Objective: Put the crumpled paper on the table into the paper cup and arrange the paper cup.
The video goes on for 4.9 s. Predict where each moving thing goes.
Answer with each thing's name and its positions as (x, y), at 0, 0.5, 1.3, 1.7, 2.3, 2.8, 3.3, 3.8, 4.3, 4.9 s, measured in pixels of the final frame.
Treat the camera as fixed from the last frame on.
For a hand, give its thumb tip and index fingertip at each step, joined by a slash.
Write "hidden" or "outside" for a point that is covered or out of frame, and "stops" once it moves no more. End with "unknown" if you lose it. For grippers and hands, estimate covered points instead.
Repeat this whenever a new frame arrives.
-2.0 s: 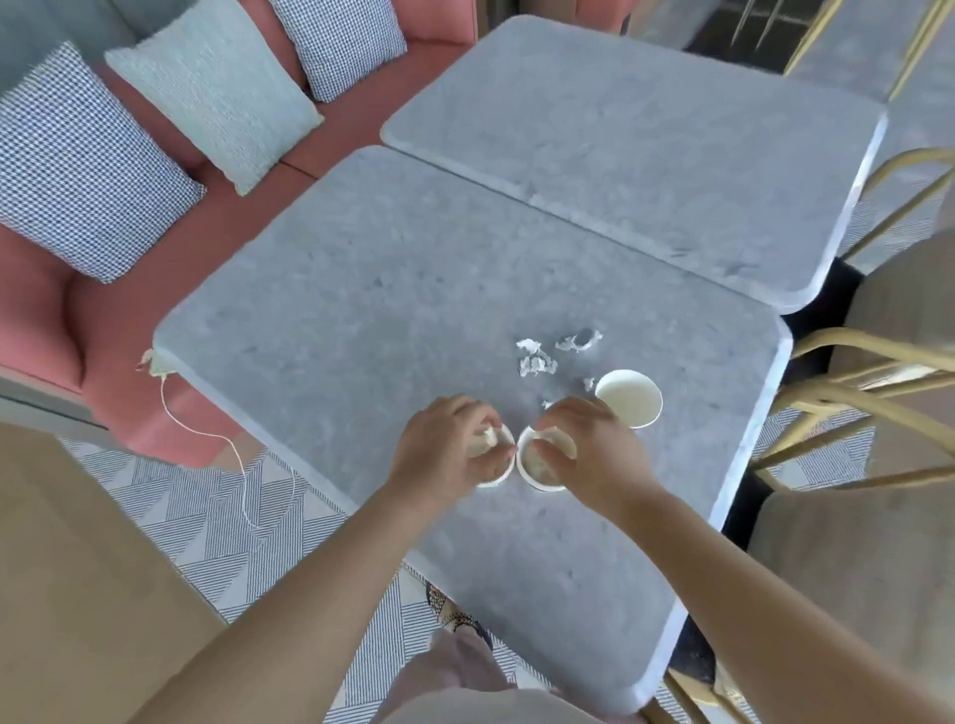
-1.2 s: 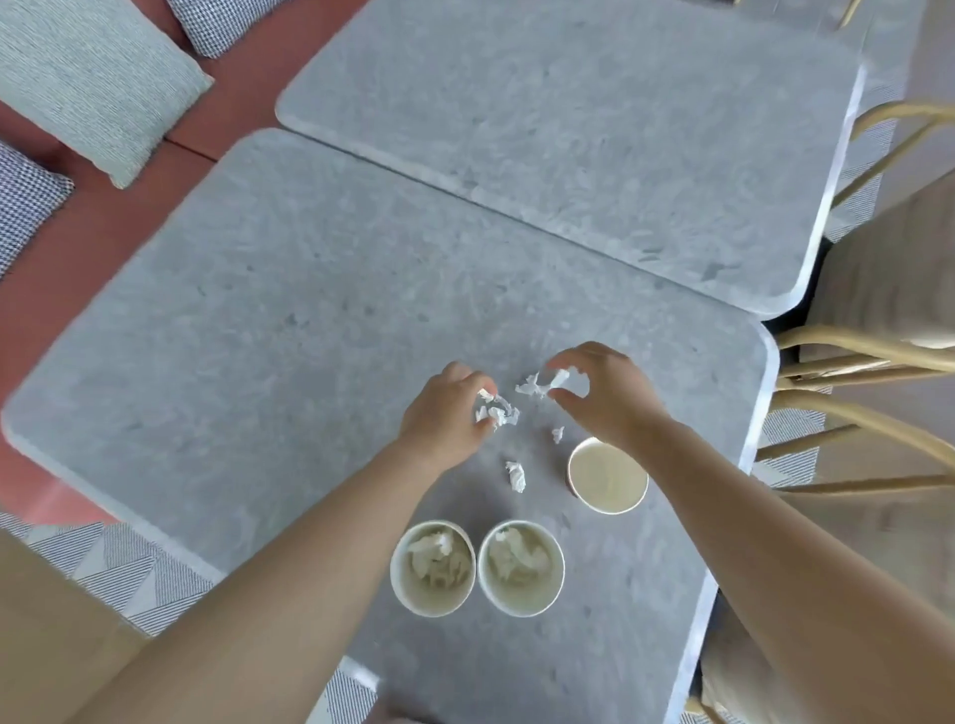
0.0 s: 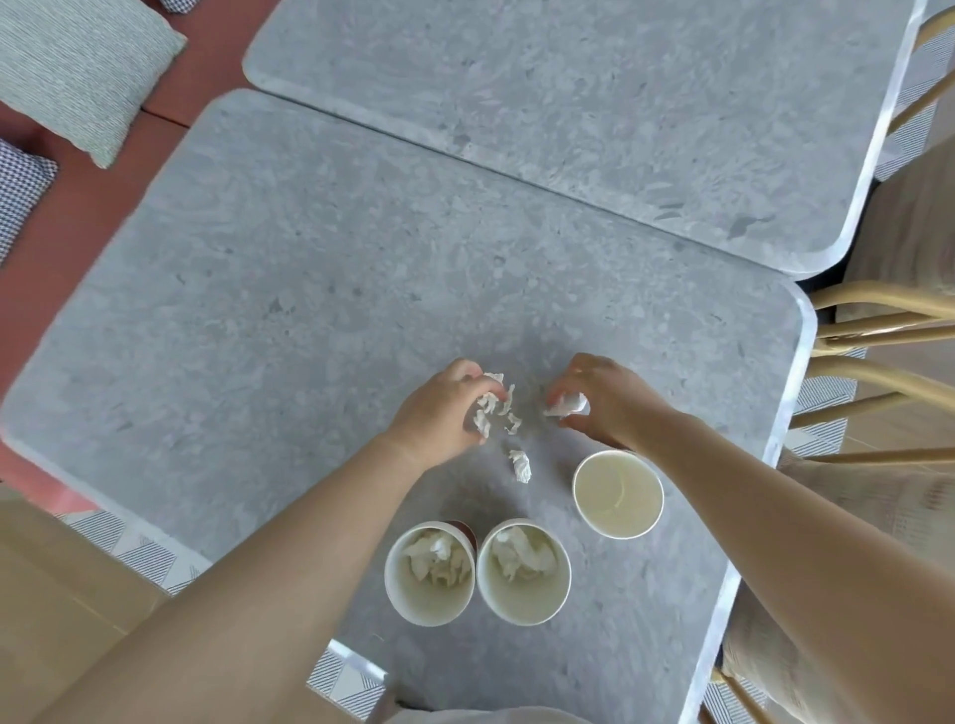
crumpled white paper scraps: (492, 406) (476, 407) (449, 459) (412, 584) (434, 570) hidden hidden hidden hidden hidden
crumpled white paper: (569, 405) (522, 402) (519, 463) (483, 572) (501, 604) hidden hidden hidden hidden hidden
small crumpled white paper wad: (519, 466) (519, 466) (519, 466) (519, 466) (519, 466) (519, 466) (521, 466) (525, 432) (465, 540) hidden
left hand: (484, 437)/(501, 399) (476, 418)/(481, 404) (458, 467)/(462, 448) (431, 592)/(428, 543) (454, 552)/(464, 521) (492, 460)/(507, 442) (526, 468)/(527, 438) (530, 432)/(520, 427) (470, 529)/(460, 529) (482, 635)/(465, 610)
right hand: (556, 424)/(546, 404) (511, 427)/(499, 387) (506, 462)/(499, 460) (465, 558)/(457, 559) (507, 589)/(489, 561) (555, 459)/(537, 457) (567, 393)/(558, 385) (610, 422)/(601, 415) (555, 526)/(543, 519) (537, 615)/(508, 592)

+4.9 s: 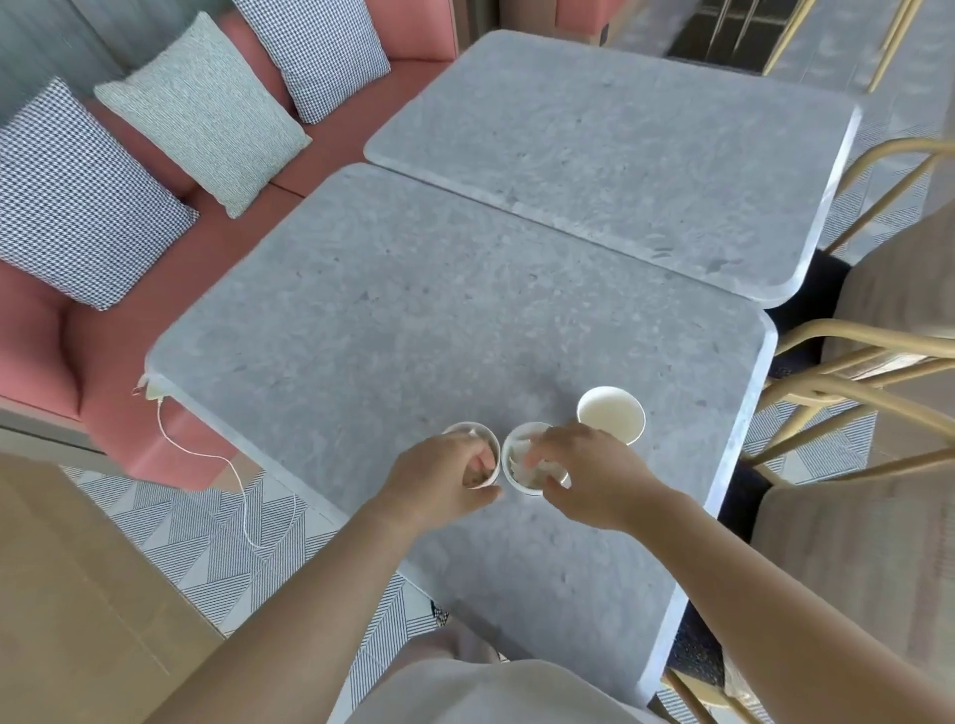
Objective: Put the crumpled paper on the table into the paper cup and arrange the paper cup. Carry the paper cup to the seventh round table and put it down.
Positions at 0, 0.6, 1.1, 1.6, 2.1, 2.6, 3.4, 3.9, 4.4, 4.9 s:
stack of red paper cups: (475, 452) (482, 430) (524, 400) (533, 406) (514, 449) (397, 610) hidden hidden hidden hidden
stack of red paper cups: (530, 455) (537, 438) (625, 382) (599, 414) (578, 449) (458, 576) outside hidden hidden hidden
single red paper cup: (612, 415) (612, 415) (612, 415) (591, 446) (579, 489) (482, 635) hidden hidden hidden hidden
left hand: (502, 490)/(491, 473) (494, 445)/(495, 430) (529, 415)/(535, 398) (537, 431)/(541, 429) (515, 471)/(528, 439) (421, 636)/(401, 596) unknown
right hand: (545, 474)/(524, 461) (538, 452)/(533, 445) (638, 412)/(631, 395) (601, 442)/(594, 444) (589, 460)/(564, 436) (470, 609)/(427, 595) unknown

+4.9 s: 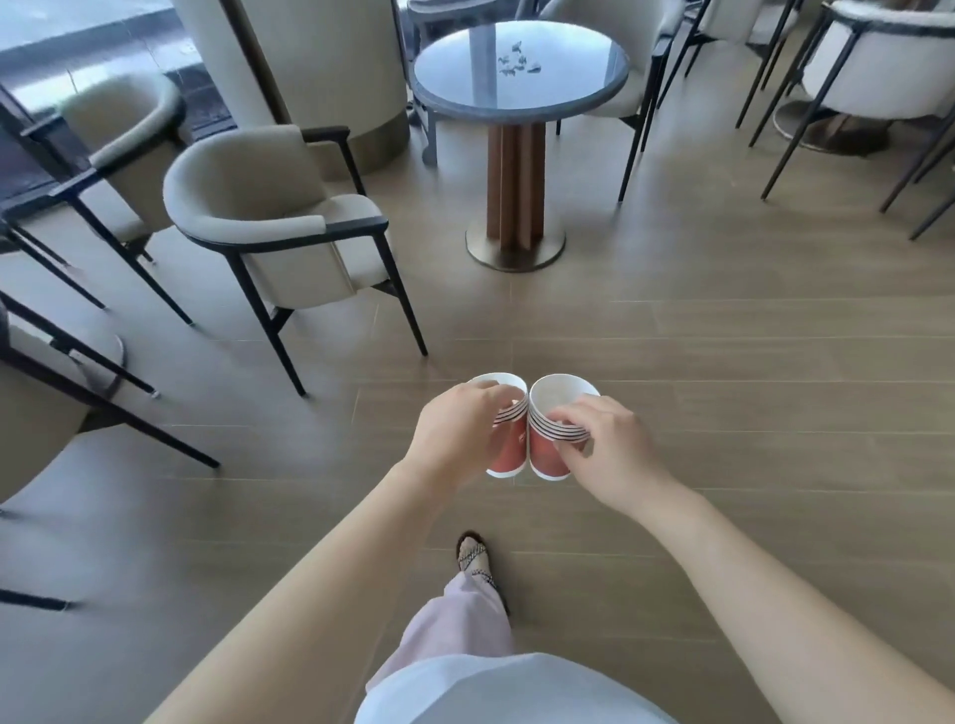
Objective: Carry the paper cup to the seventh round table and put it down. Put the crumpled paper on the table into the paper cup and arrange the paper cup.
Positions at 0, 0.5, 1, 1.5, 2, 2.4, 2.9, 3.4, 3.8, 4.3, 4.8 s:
stack of red paper cups: (504, 425) (479, 225) (497, 147) (540, 60) (558, 14) outside outside (599, 11) (567, 38) (559, 44) (558, 45)
stack of red paper cups: (558, 422) (524, 244) (537, 168) (572, 83) (586, 35) (593, 19) (617, 9) (618, 23) (578, 40) (574, 49) (582, 53)
single red paper cup: (549, 461) (517, 280) (530, 206) (564, 122) (576, 74) (582, 59) (604, 52) (608, 69) (597, 81) (585, 94) (573, 107)
left hand: (511, 415)/(524, 399) (484, 213)/(501, 200) (507, 138)/(520, 132) (551, 63)/(564, 52) (568, 22)/(579, 11) (580, 4)/outside outside (615, 9)/(615, 1) (568, 35)/(575, 20) (570, 43)/(568, 35) (547, 13)/(544, 11)
right hand: (569, 443)/(549, 420) (526, 242)/(515, 226) (538, 159)/(525, 146) (575, 73)/(570, 66) (587, 26)/(584, 21) (594, 9)/(592, 5) (622, 0)/outside (629, 11)/(630, 8) (594, 28)/(591, 27) (581, 34)/(577, 35) (559, 8)/(557, 10)

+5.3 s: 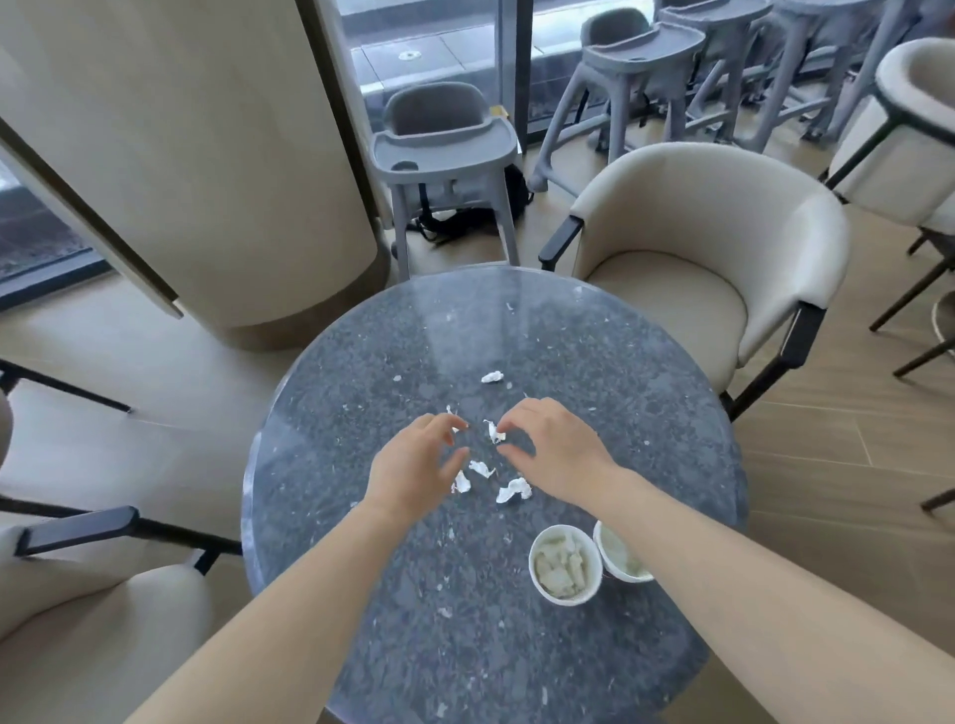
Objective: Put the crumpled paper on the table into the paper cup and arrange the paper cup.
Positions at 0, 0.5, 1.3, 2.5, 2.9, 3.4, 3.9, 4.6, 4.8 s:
crumpled white paper pieces: (495, 433) (495, 433) (502, 451) (514, 474) (516, 476) (537, 462) (583, 467) (642, 528) (645, 536)
crumpled white paper pieces: (463, 481) (463, 481) (474, 468) (466, 486) (491, 487) (507, 493) (540, 476) (590, 538) (582, 552)
left hand: (465, 448)/(465, 427) (456, 431)/(448, 410) (480, 478)/(470, 453) (471, 488)/(464, 467) (496, 490)/(494, 463) (492, 489)/(496, 488) (563, 469)/(564, 460) (576, 542)/(577, 535) (585, 560)/(578, 535)
right hand: (501, 441)/(500, 428) (500, 419)/(492, 374) (499, 456)/(485, 445) (512, 483)/(497, 462) (523, 491)/(507, 462) (541, 466)/(544, 462) (583, 478)/(579, 465) (650, 543)/(637, 523) (642, 555)/(628, 522)

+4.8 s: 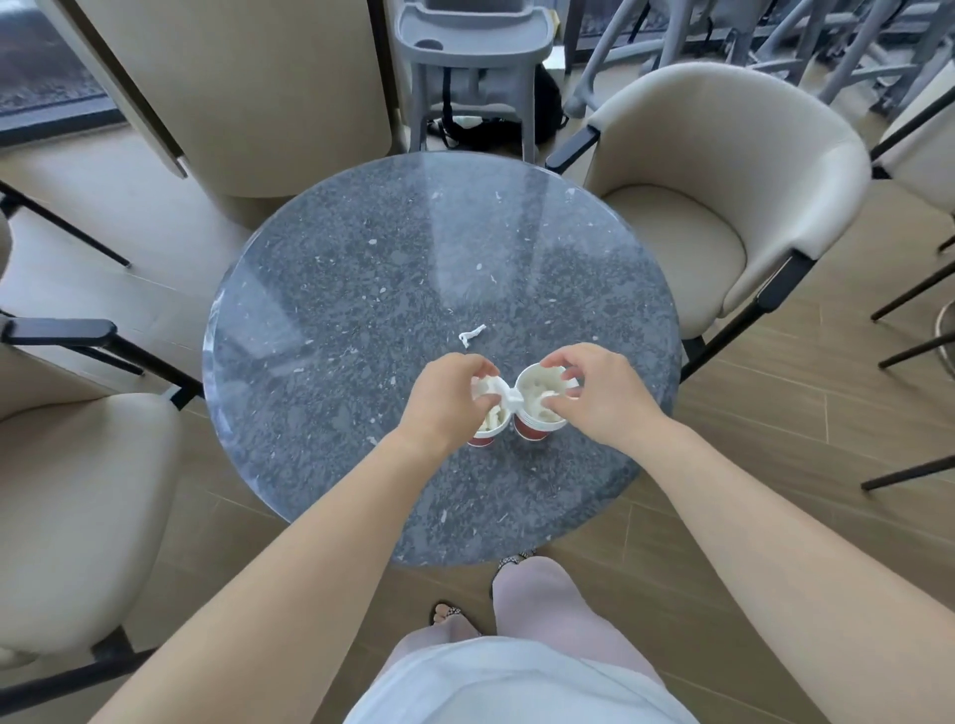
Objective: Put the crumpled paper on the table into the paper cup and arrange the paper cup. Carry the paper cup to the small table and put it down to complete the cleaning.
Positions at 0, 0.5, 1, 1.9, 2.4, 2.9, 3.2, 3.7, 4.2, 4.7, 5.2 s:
stack of red paper cups: (488, 415) (488, 415) (488, 415) (488, 415) (488, 415) (481, 405) (477, 399) (448, 429) (608, 539) outside outside
stack of red paper cups: (542, 402) (542, 402) (542, 402) (542, 402) (542, 402) (539, 401) (541, 414) (509, 439) (674, 555) outside outside
single red paper cup: (531, 431) (531, 431) (531, 431) (531, 431) (531, 431) (529, 430) (530, 439) (498, 462) (614, 538) outside outside
crumpled white paper pieces: (495, 390) (484, 407) hidden hidden hidden hidden hidden hidden hidden hidden hidden
left hand: (494, 392)/(495, 373) (474, 335)/(481, 323) (460, 334)/(469, 308) (462, 340)/(466, 332) (485, 412)/(497, 392) (463, 425)/(486, 415) (464, 409)/(490, 396) (459, 432)/(472, 416) (621, 560)/(649, 535) outside outside
right hand: (547, 397)/(542, 369) (527, 333)/(516, 317) (486, 334)/(478, 316) (503, 321)/(494, 315) (544, 400)/(534, 389) (539, 422)/(530, 412) (553, 427)/(547, 419) (519, 450)/(507, 428) (684, 593)/(675, 560) outside outside

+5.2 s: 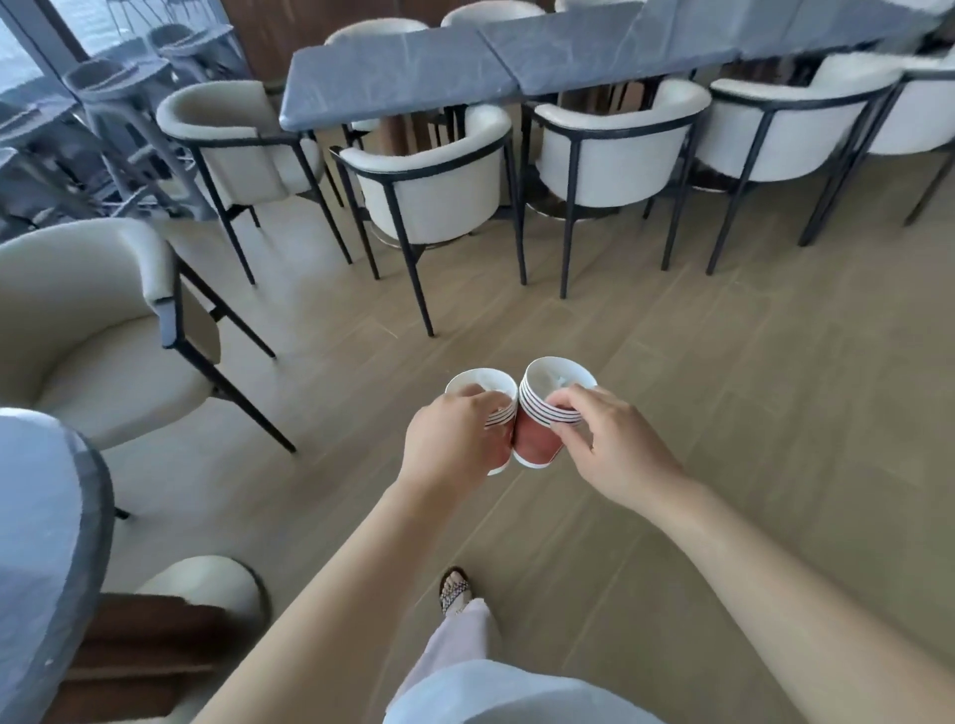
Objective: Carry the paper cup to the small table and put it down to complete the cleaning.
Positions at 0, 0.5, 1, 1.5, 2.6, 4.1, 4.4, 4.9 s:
stack of red paper cups: (488, 418) (609, 305) (753, 213) (941, 155) outside outside outside outside
stack of red paper cups: (549, 411) (662, 314) (800, 238) outside outside outside outside outside
single red paper cup: (534, 448) (645, 336) (780, 250) outside outside outside outside outside
left hand: (498, 423)/(510, 407) (617, 311)/(627, 302) (752, 216)/(767, 209) (938, 159)/(953, 157) outside outside outside outside
right hand: (558, 422)/(547, 409) (667, 333)/(661, 311) (804, 253)/(804, 235) outside outside outside outside outside

